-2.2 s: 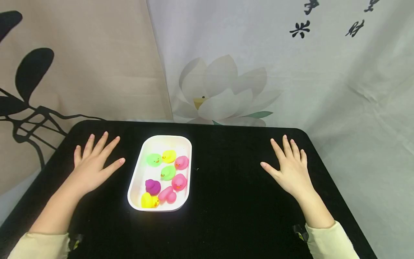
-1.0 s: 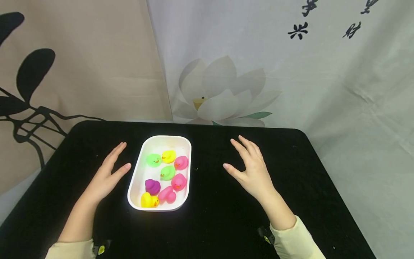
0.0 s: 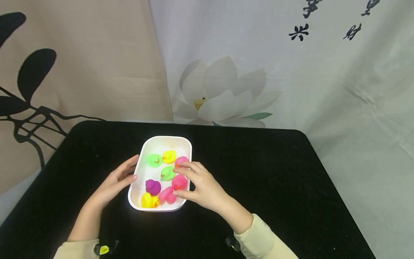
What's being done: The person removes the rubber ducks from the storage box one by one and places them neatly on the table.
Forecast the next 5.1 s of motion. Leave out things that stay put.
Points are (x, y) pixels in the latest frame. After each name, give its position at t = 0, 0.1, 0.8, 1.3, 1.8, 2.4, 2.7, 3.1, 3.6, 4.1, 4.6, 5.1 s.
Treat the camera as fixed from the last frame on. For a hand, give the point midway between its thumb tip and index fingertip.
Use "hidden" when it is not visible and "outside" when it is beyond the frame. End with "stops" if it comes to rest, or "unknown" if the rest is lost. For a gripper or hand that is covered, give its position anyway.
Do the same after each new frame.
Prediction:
yellow rubber duck: (149, 201) (149, 201) (149, 201) (149, 201) (149, 201) (149, 201) (150, 201) (151, 198) (151, 195) (150, 194) (151, 190) (155, 186)
right hand: (170, 183) (166, 186) (153, 195) (149, 200) (149, 201) (149, 202) (150, 202) (150, 201) (149, 199) (147, 197) (148, 193) (150, 188)

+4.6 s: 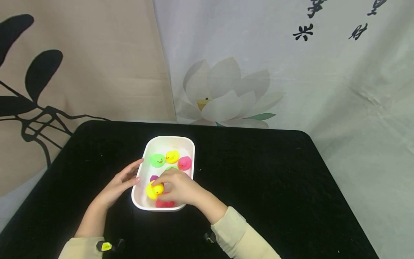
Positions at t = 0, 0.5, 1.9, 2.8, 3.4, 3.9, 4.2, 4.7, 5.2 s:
yellow rubber duck: (155, 190) (158, 186) (194, 158) (207, 154) (206, 158) stops
right hand: (151, 192) (153, 187) (188, 158) (201, 153) (200, 157) (200, 158) (200, 158) (201, 157) (199, 153)

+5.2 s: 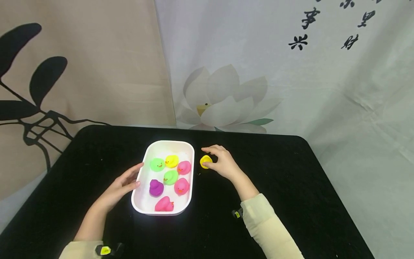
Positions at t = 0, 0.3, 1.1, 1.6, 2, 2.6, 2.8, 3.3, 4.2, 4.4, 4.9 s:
right hand: (199, 157) (193, 160) (175, 184) (168, 198) (165, 205) (163, 206) (163, 206) (161, 207) (157, 204) (156, 203) (156, 200)

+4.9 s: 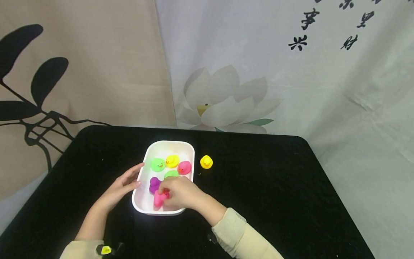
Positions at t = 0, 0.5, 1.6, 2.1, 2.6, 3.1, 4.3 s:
pink rubber duck: (160, 198) (161, 194) (179, 177) (192, 171) (203, 164) (213, 160) (220, 158)
right hand: (156, 200) (157, 194) (173, 179) (187, 172) (200, 167) (209, 161) (217, 158)

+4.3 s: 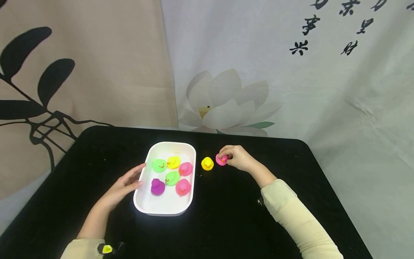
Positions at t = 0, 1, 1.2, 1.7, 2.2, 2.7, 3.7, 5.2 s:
right hand: (218, 159) (217, 166) (217, 166) (217, 165) (212, 159) (197, 162) (179, 184) (176, 186)

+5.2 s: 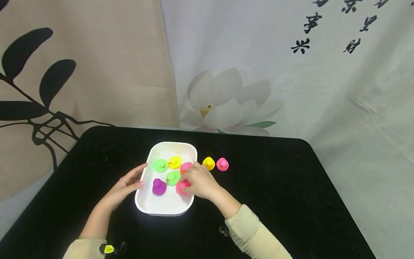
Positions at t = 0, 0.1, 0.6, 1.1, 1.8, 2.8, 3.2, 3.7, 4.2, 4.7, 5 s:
pink rubber duck: (183, 188) (183, 187) (183, 182) (188, 174) (206, 165) (228, 158) (234, 158) (238, 161) (237, 164) stops
right hand: (177, 186) (177, 186) (177, 181) (185, 175) (202, 166) (224, 158) (231, 158) (234, 160) (233, 163) stops

